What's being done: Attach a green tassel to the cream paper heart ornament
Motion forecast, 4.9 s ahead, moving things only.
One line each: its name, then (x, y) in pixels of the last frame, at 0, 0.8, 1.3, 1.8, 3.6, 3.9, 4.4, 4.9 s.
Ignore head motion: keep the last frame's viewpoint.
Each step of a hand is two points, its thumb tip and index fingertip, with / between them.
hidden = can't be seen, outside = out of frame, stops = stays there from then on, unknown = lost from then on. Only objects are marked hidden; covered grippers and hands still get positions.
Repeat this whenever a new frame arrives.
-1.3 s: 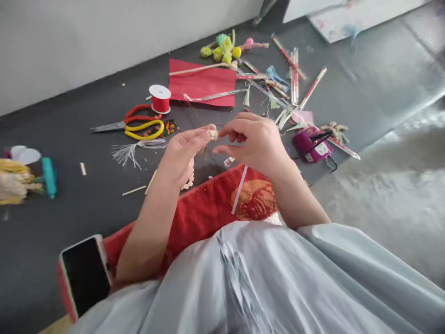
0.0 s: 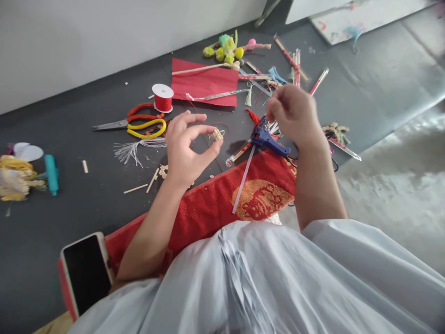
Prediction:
pale green tassel with cream woven top: (217, 135) (232, 158) (232, 161) (220, 137) (181, 166) (151, 179) (179, 183) (186, 188)
left hand: (220, 143)/(215, 133) (230, 165)/(231, 154) (228, 169)/(233, 160) (226, 138)/(221, 137) (175, 161)/(173, 156) (137, 179)/(146, 169) (174, 185)/(180, 178) (187, 194)/(189, 182)
right hand: (266, 102)/(269, 110) (236, 146)/(227, 145) (239, 124)/(243, 129) (258, 111)/(259, 107) unknown

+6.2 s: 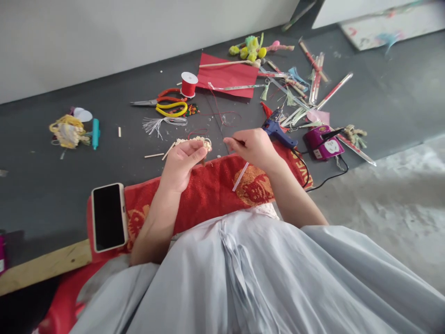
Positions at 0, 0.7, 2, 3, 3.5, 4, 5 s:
pale green tassel with cream woven top: (207, 148) (206, 178) (207, 170) (209, 180) stops
left hand: (212, 148)/(206, 147) (216, 170)/(207, 167) (210, 181)/(211, 180) (210, 187)/(206, 182) (207, 184)/(203, 176) (207, 184)/(204, 176) (204, 180)/(201, 177)
right hand: (224, 143)/(229, 148) (203, 164)/(208, 163) (207, 161)/(210, 162) (205, 171)/(210, 173) (202, 175)/(206, 176) (201, 175)/(205, 177) (202, 183)/(202, 164)

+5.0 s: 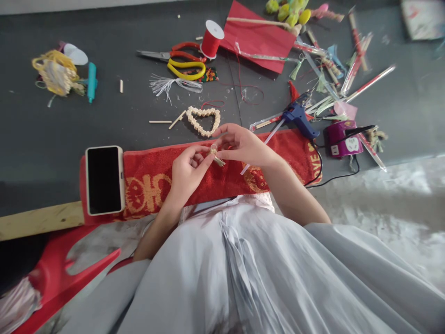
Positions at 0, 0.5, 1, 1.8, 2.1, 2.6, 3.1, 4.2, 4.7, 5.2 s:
pale green tassel with cream woven top: (216, 155) (217, 156) (220, 154) (236, 139) (240, 134) (256, 129) (259, 128) (253, 126) (253, 127) (250, 129)
left hand: (214, 155)/(210, 152) (214, 156)/(210, 153) (203, 150)/(203, 148) (197, 128)/(200, 121) (213, 125)/(198, 100) (218, 122)/(196, 89) (217, 120)/(201, 87) (190, 96)/(210, 103) (185, 111)/(196, 114) (184, 114)/(190, 117)
right hand: (213, 157)/(214, 138) (213, 158)/(214, 139) (220, 153)/(223, 134) (242, 138)/(239, 121) (247, 136)/(244, 120) (262, 133)/(254, 118) (266, 132)/(258, 117) (259, 127)/(254, 117) (260, 127)/(255, 119) (255, 128)/(251, 120)

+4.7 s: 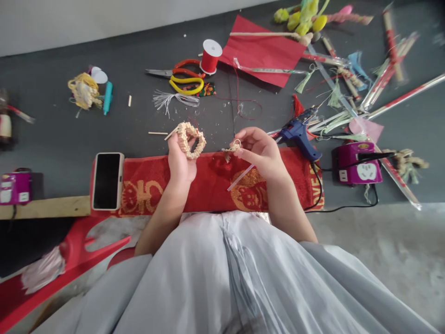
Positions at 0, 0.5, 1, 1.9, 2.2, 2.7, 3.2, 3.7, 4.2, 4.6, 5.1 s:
pale green tassel with cream woven top: (232, 149) (229, 150) (222, 154) (196, 179) (199, 182) (196, 182) (197, 180) (200, 177) (202, 174) (201, 178) (201, 188)
cream paper heart ornament: (191, 140) (192, 144) (191, 145) (190, 150) stops
left hand: (173, 128)/(186, 130) (172, 131)/(180, 133) (180, 140)/(176, 137) (208, 191)/(208, 178) (204, 197)/(205, 199) (191, 187)/(196, 178) (193, 183)/(195, 175) (197, 182)/(195, 176) (197, 182)/(198, 175) (198, 189)/(197, 179) (199, 197)/(198, 192)
right hand: (234, 151)/(237, 140) (230, 152)/(234, 141) (221, 155)/(226, 143) (194, 182)/(199, 163) (197, 184)/(202, 166) (198, 181)/(199, 165) (198, 179)/(201, 165) (213, 174)/(206, 167) (209, 174)/(206, 171) (198, 179)/(203, 174) (200, 177)/(204, 179)

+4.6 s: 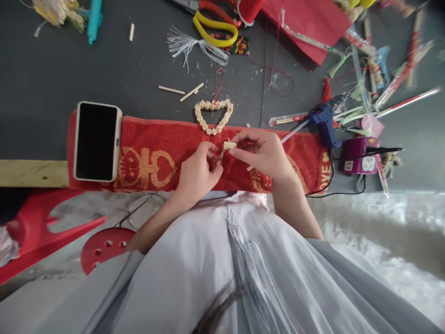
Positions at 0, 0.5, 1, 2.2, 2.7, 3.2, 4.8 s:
pale green tassel with cream woven top: (224, 151) (221, 164) (218, 161) (219, 159) stops
blue hot glue gun: (323, 119) (323, 119) (323, 119) (323, 119) (323, 119) (323, 116) (349, 101)
left hand: (216, 164)/(215, 153) (217, 173)/(216, 168) (201, 158)/(203, 159) (199, 143)/(209, 135) (201, 142)/(207, 134) (200, 137)/(208, 131) (199, 133)/(203, 129)
right hand: (227, 151)/(229, 147) (223, 151)/(226, 153) (217, 142)/(221, 147) (215, 141)/(219, 142) (241, 134)/(245, 144) (329, 130)/(336, 130) (313, 128)/(316, 130)

